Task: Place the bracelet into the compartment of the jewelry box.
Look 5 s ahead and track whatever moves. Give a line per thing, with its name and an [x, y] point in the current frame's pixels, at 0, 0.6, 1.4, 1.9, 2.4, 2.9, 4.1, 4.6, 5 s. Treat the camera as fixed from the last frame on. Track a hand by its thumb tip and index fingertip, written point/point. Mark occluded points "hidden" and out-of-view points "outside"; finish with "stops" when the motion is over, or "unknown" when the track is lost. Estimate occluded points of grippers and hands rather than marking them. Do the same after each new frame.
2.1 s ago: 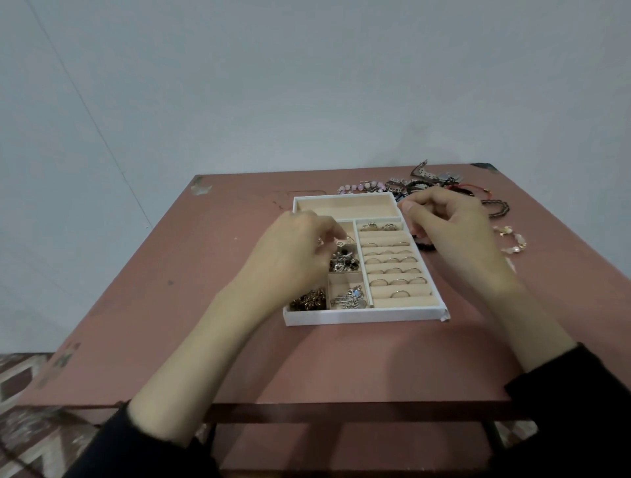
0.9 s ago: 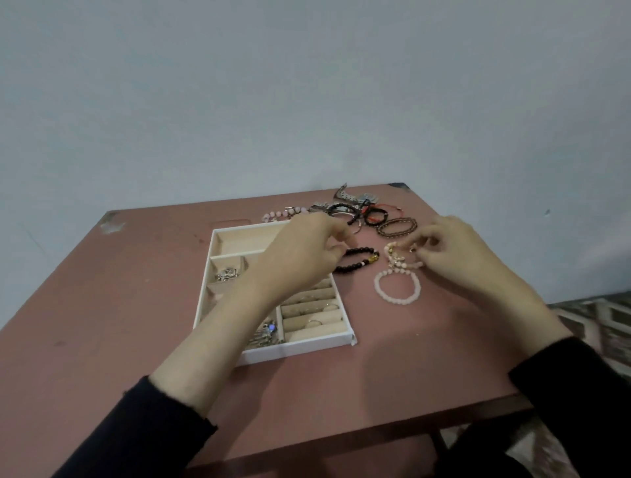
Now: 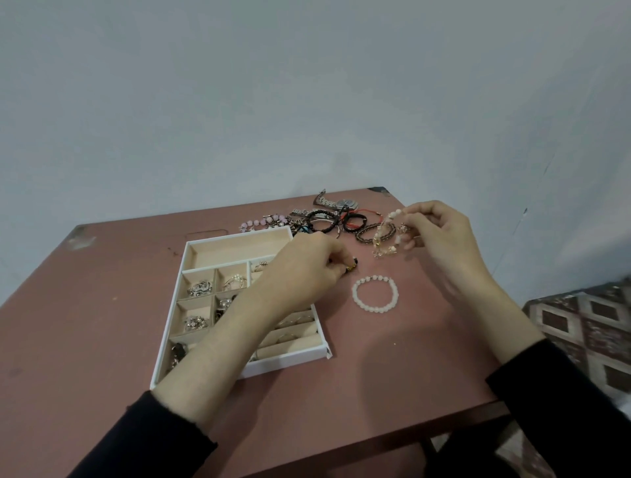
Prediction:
peach bead bracelet with gold charms: [390, 233] [389, 233] [298, 222] [191, 248] [176, 273] [177, 285] [187, 285] [189, 286] [193, 285]
white bead bracelet: [375, 294] [377, 296] [207, 231] [148, 254] [145, 251] [138, 250] [141, 246] [138, 245] [144, 246]
left hand: [346, 260]/[355, 258] [363, 271]/[354, 267] [210, 197]/[214, 200] [156, 227]/[160, 227] [147, 223]/[155, 225] [139, 222]/[145, 224] [128, 220]/[139, 223] stops
right hand: [405, 219]/[402, 215] [404, 220]/[400, 215] [316, 205]/[310, 200] [210, 222]/[203, 218] [190, 248]/[177, 250] [192, 279]/[186, 280] [204, 278]/[186, 287] [178, 274]/[171, 278] [199, 286]/[193, 288]

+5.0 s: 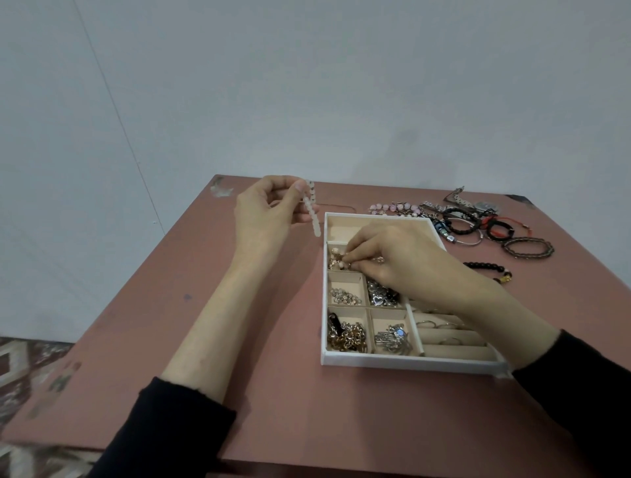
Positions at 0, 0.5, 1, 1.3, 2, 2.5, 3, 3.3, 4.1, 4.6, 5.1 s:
white bead bracelet: [314, 209] [324, 216] [347, 278] [345, 289] [347, 290] [349, 293] [345, 289] stops
black bead bracelet with gold charm: [488, 273] [488, 273] [488, 273] [488, 273] [488, 273] [488, 273] [488, 273] [484, 275] [582, 224] [589, 226] [561, 225]
brown bead bracelet: [527, 247] [527, 247] [527, 247] [527, 247] [527, 247] [527, 247] [527, 247] [527, 247] [527, 247] [522, 259] [470, 242]
left hand: [301, 181]/[303, 184] [314, 189]/[318, 192] [343, 249]/[345, 252] [359, 277]/[356, 276] [356, 313]/[384, 261] [347, 296]/[356, 291] [422, 253]/[423, 249] [459, 247]/[463, 248] [495, 242]/[504, 241] [513, 268]/[516, 260] [481, 209]/[490, 202]
right hand: [349, 261]/[339, 261] [365, 247]/[350, 253] [406, 227]/[393, 225] [409, 228]/[396, 226] [408, 229]/[395, 226] [408, 230]/[395, 228] [488, 224]/[475, 224] [484, 261]/[483, 257] [595, 209]/[596, 205] [604, 210]/[606, 207] [563, 208]/[576, 205]

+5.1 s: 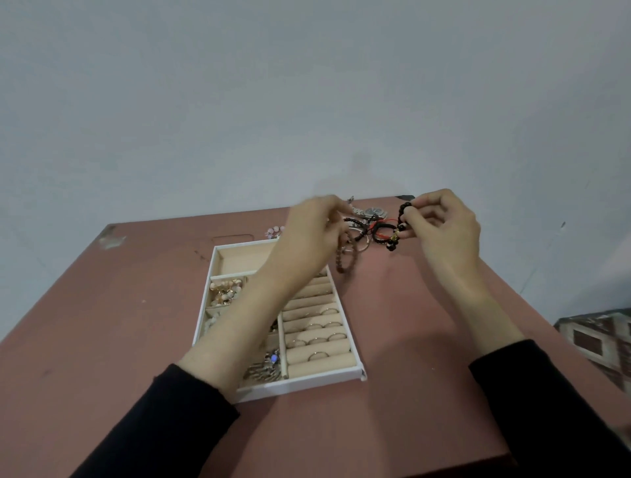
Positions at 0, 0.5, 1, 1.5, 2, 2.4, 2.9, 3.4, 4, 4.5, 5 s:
black bead bracelet with gold charm: [399, 226] [286, 241] [224, 280] [203, 335] [229, 358] [239, 365] [241, 369] [258, 365] stops
brown bead bracelet: [346, 251] [220, 231] [195, 248] [198, 251] [195, 251] [195, 251] [195, 251] [194, 252] [239, 250] [250, 279] [255, 286]
left hand: [341, 221]/[350, 213] [217, 197]/[216, 178] [184, 225]/[176, 205] [185, 227]/[177, 208] [185, 229]/[177, 210] [186, 229]/[177, 211] [184, 228]/[177, 209] [184, 230]/[177, 211] [231, 225]/[227, 203] [256, 266]/[253, 248] [260, 278]/[263, 271]
right hand: [408, 208]/[413, 206] [306, 220]/[308, 215] [249, 249]/[246, 241] [231, 300]/[224, 293] [241, 330]/[241, 325] [243, 352]/[224, 353] [224, 353]/[217, 346] [257, 371]/[253, 371] [310, 237]/[298, 236] [313, 236]/[305, 238] [315, 239]/[305, 240]

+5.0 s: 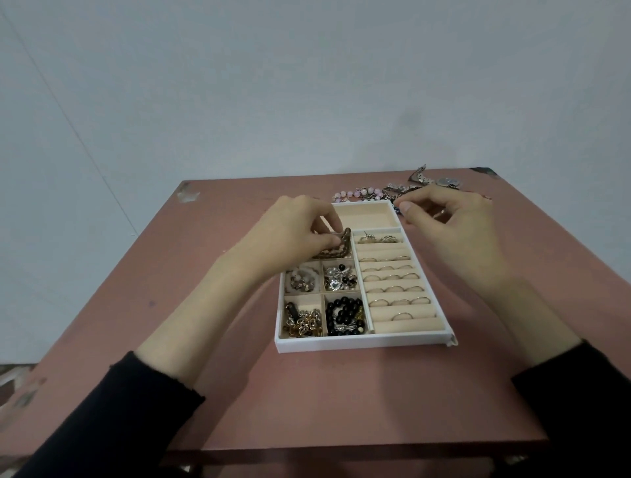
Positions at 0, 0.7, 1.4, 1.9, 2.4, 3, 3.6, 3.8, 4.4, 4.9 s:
small black cord bracelet: [461, 204] [461, 204] [461, 204] [461, 204] [461, 204] [461, 204] [465, 185] [498, 163] [501, 163] [477, 172]
silver palm leaf pendant: hidden hidden hidden hidden hidden hidden [460, 210] [460, 210] [453, 213] [446, 215]
left hand: [340, 237]/[343, 231] [314, 270]/[314, 251] [345, 233]/[350, 223] [349, 242]/[346, 233] [341, 248]/[349, 234] [379, 210]/[375, 215] [426, 206]/[429, 209] [430, 203]/[439, 204] [471, 212]/[442, 203] [443, 215]/[443, 207]
right hand: [402, 201]/[392, 201] [333, 224]/[329, 223] [389, 204]/[364, 196] [432, 198]/[415, 190] [436, 200]/[419, 196] [488, 181]/[473, 177] [473, 187]/[469, 188] [501, 162]/[499, 159] [501, 160]/[501, 157] [474, 167]/[477, 165]

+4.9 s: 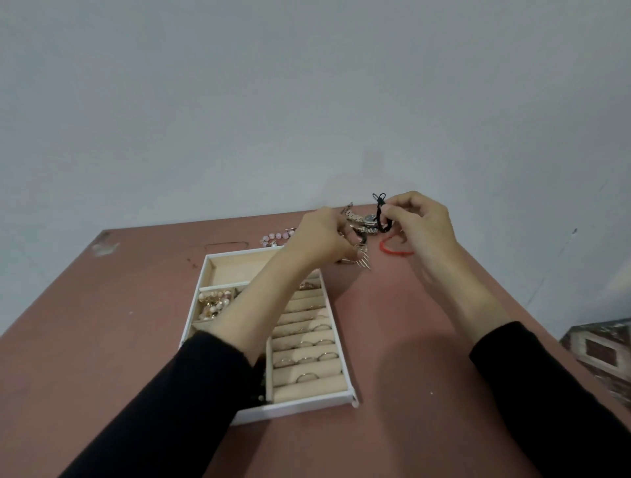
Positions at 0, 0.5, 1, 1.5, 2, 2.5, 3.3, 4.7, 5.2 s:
small black cord bracelet: [383, 215] [259, 279] [257, 286] [214, 250] [215, 273] [208, 274] [215, 275] stops
silver palm leaf pendant: [361, 257] [254, 342] [244, 382] stops
red cord bracelet: [398, 244] [398, 244] [398, 244] [398, 244] [398, 244] [398, 244] [389, 245] [341, 200] [212, 244]
dark bead bracelet with drawstring: [357, 237] [357, 237] [357, 237] [357, 237] [357, 237] [357, 237] [357, 237] [283, 187] [194, 232]
left hand: [360, 256]/[357, 249] [258, 337]/[260, 326] [244, 374]/[250, 360] [176, 248]/[184, 234] [178, 247]/[183, 235] [177, 249]/[183, 236] [316, 234]/[326, 231] [264, 164]/[267, 167] [173, 217]/[174, 217]
right hand: [382, 209]/[382, 207] [273, 269]/[269, 268] [275, 277]/[269, 274] [234, 252]/[230, 250] [239, 275]/[228, 284] [240, 266]/[211, 280] [384, 247]/[383, 245] [350, 202]/[348, 198] [232, 241]/[227, 246]

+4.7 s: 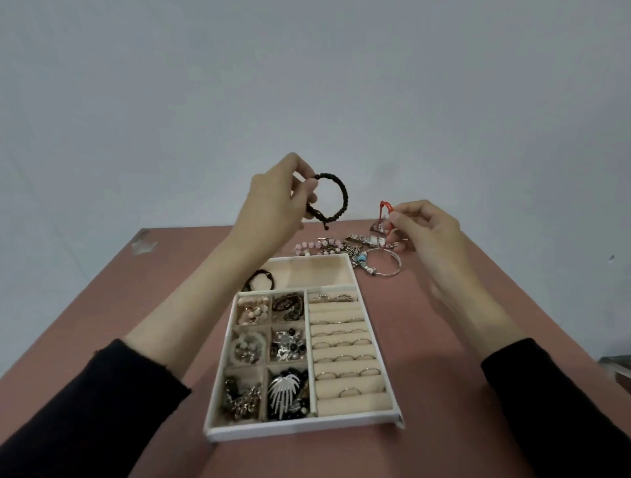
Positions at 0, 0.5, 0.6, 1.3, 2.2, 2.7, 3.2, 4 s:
red cord bracelet: [385, 215] [259, 251] [260, 254] [276, 279] stops
dark bead bracelet with drawstring: [326, 198] [236, 237] [234, 234] [283, 252] [272, 279] stops
silver bangle with blue charms: [379, 262] [379, 262] [379, 262] [379, 262] [379, 262] [369, 261] [372, 246] [376, 212]
left hand: [312, 175]/[314, 178] [219, 221]/[220, 222] [214, 219]/[217, 220] [270, 241]/[268, 242] [255, 272]/[259, 276] [260, 254]/[263, 257] [257, 253]/[262, 253] [295, 245]/[318, 247]
right hand: [391, 217]/[390, 213] [273, 248]/[268, 253] [273, 253]/[270, 257] [337, 235]/[320, 234] [360, 230]/[345, 230] [364, 275]/[373, 273] [375, 252]/[381, 256] [387, 202]/[384, 206]

